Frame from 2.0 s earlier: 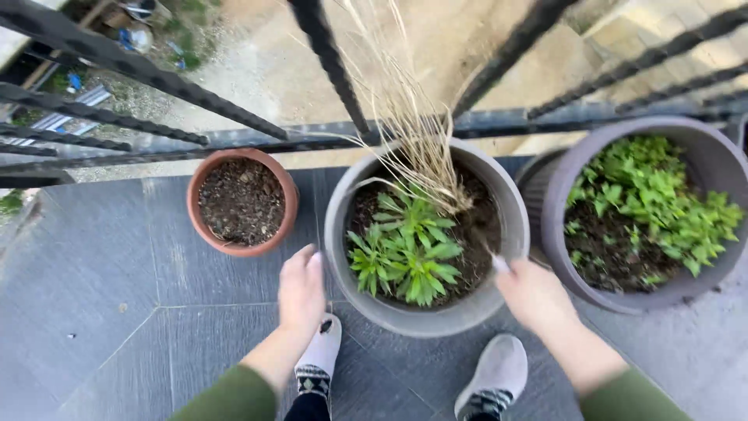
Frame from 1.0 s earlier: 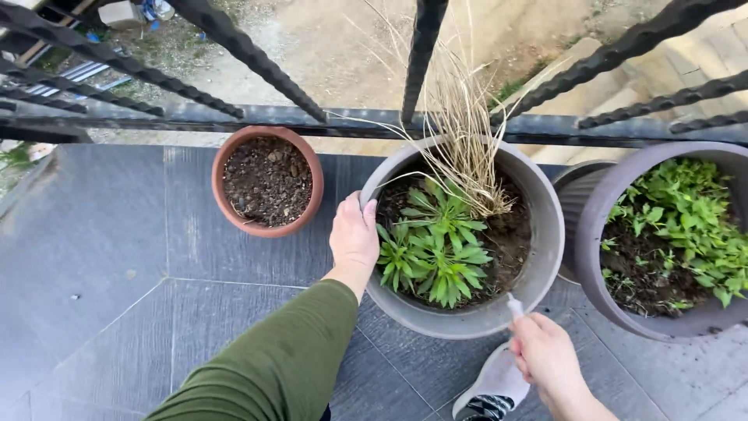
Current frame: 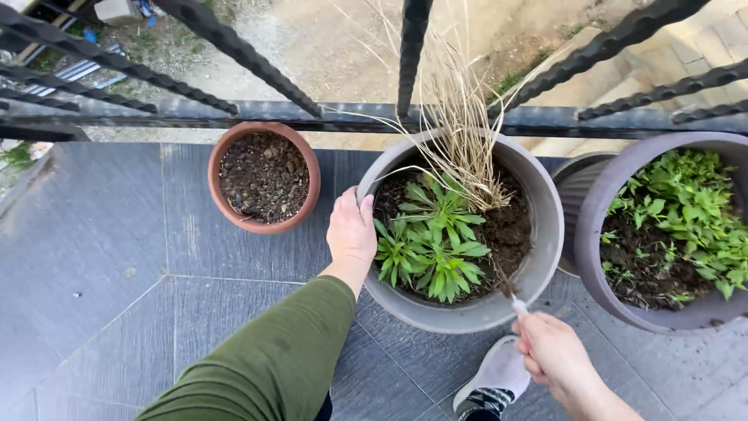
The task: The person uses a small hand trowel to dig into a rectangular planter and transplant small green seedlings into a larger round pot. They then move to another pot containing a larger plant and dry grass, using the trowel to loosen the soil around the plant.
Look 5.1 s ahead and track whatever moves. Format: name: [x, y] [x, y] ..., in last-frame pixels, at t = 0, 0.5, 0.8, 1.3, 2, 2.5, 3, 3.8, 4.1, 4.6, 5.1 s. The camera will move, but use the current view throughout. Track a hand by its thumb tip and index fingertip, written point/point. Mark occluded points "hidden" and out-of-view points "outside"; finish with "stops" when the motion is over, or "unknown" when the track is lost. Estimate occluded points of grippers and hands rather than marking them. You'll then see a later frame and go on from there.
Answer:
small hand trowel with pale handle: [517, 304] [512, 288] [523, 309] [509, 335] [487, 266] [477, 296] [499, 290] [484, 297] [519, 334] [489, 341] [475, 336]
right hand: [516, 310]/[509, 327] [513, 286]/[509, 310] [519, 304]/[519, 327] [514, 334]/[505, 345] [488, 271]/[483, 285] [480, 303]/[481, 324] [499, 302]/[493, 319] [488, 308]/[481, 320] [518, 338]/[507, 357] [499, 347]/[493, 365] [477, 329]/[476, 355]

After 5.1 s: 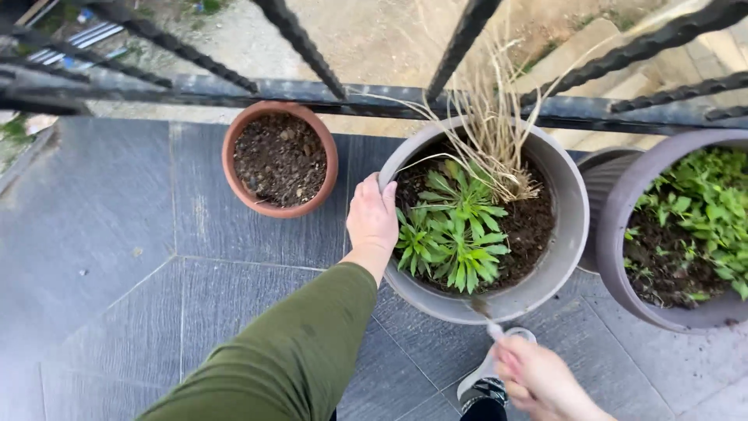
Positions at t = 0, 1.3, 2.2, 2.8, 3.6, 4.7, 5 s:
small hand trowel with pale handle: [493, 330] [468, 301] [442, 289] [424, 281] [439, 286] [445, 210] [446, 191]
left hand: [391, 183]/[378, 174] [393, 180]/[378, 173] [396, 184]/[383, 175] [397, 184]/[383, 176] [392, 193]/[384, 180] [374, 183]/[383, 197] [370, 190]/[380, 203]
right hand: [496, 322]/[493, 348] [470, 299]/[475, 327] [450, 294]/[455, 310] [435, 292]/[429, 278] [457, 296]/[440, 281] [422, 233]/[429, 231] [450, 200]/[451, 192]

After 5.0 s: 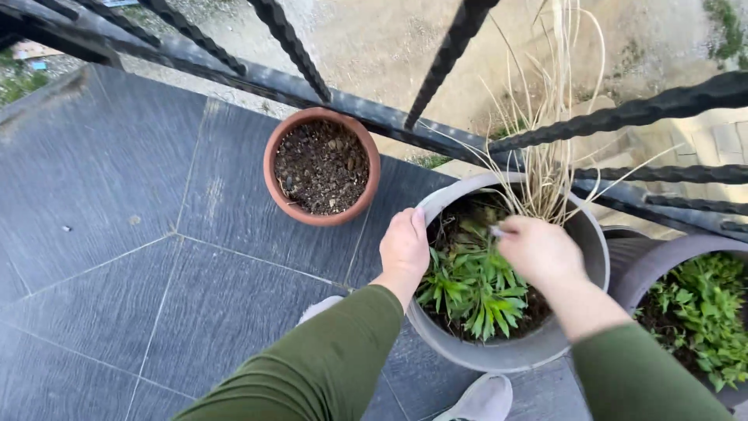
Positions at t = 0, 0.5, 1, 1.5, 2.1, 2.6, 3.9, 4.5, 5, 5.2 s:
small hand trowel with pale handle: [494, 232] [475, 248] [500, 230] [519, 221] [494, 232] [484, 257] [589, 270] [606, 281] [567, 307] [574, 331]
clump of dry grass: [547, 170] [547, 170] [547, 170] [547, 170] [547, 170] [547, 170] [550, 309] [526, 201] [538, 205] [538, 205]
left hand: [418, 209]/[420, 223] [418, 209]/[422, 221] [415, 209]/[419, 221] [414, 210]/[419, 225] [413, 208]/[417, 224] [412, 206]/[415, 219] [540, 310]/[543, 290] [470, 178]/[458, 174] [365, 301]/[365, 302] [363, 304]/[364, 306]
right hand: [499, 241]/[496, 233] [478, 262]/[475, 254] [494, 239]/[495, 232] [519, 230]/[518, 226] [497, 243]/[495, 236] [486, 274]/[485, 257] [588, 277]/[591, 281] [616, 294]/[610, 304] [575, 315]/[571, 329] [577, 329]/[573, 350]

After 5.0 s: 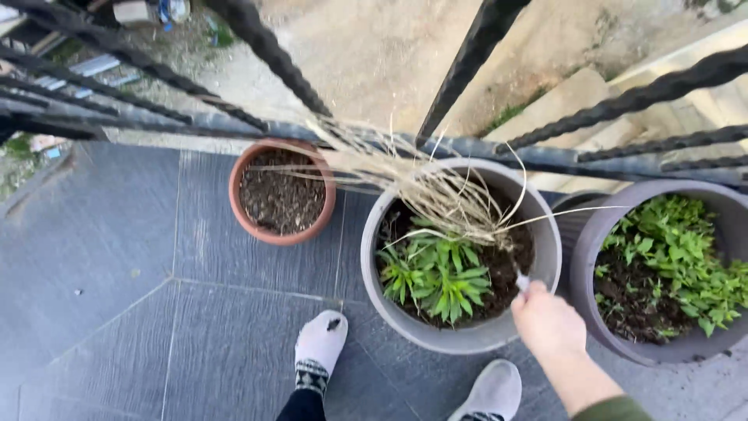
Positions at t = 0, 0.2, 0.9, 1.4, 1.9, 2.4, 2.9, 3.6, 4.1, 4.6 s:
small hand trowel with pale handle: [521, 281] [529, 302] [507, 229] [505, 269] [504, 258] [523, 246] [528, 328] [584, 290] [643, 307] [512, 314]
left hand: [341, 313]/[344, 315] [340, 316]/[344, 319] [341, 319]/[345, 319] [342, 315]/[343, 313] [337, 319]/[341, 318] [340, 319]/[342, 317] [344, 320]/[347, 323] [336, 329]/[346, 328] [338, 323]/[347, 323] [348, 327]/[359, 326]
right hand: [527, 286]/[531, 301] [528, 300]/[534, 322] [511, 231]/[518, 253] [507, 268]/[500, 299] [511, 270]/[509, 280] [522, 234]/[527, 258] [536, 341]/[535, 364] [630, 330]/[631, 320] [660, 330]/[689, 340] [493, 315]/[521, 323]

